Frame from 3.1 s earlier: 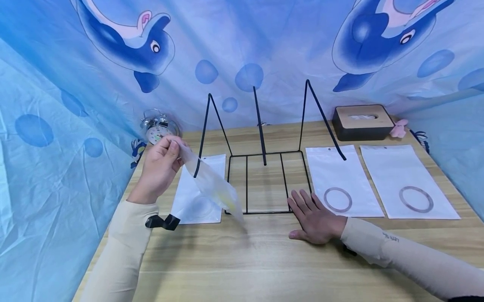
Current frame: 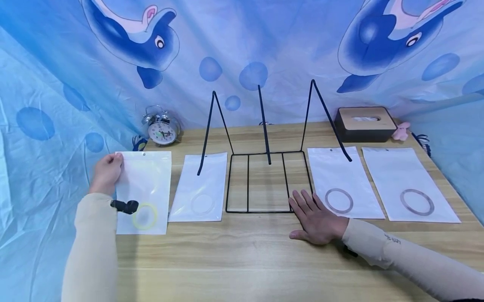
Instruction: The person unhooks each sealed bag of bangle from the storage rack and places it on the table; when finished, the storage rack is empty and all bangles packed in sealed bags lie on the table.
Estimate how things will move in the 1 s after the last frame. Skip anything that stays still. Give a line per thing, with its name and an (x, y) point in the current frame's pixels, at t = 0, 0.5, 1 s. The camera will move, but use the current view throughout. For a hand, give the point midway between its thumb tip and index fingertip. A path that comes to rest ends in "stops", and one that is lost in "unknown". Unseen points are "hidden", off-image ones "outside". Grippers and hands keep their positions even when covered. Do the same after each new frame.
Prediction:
sealed bag with yellow bangle: (143, 191) (152, 189) (155, 190)
left hand: (110, 154) (122, 155) (147, 153)

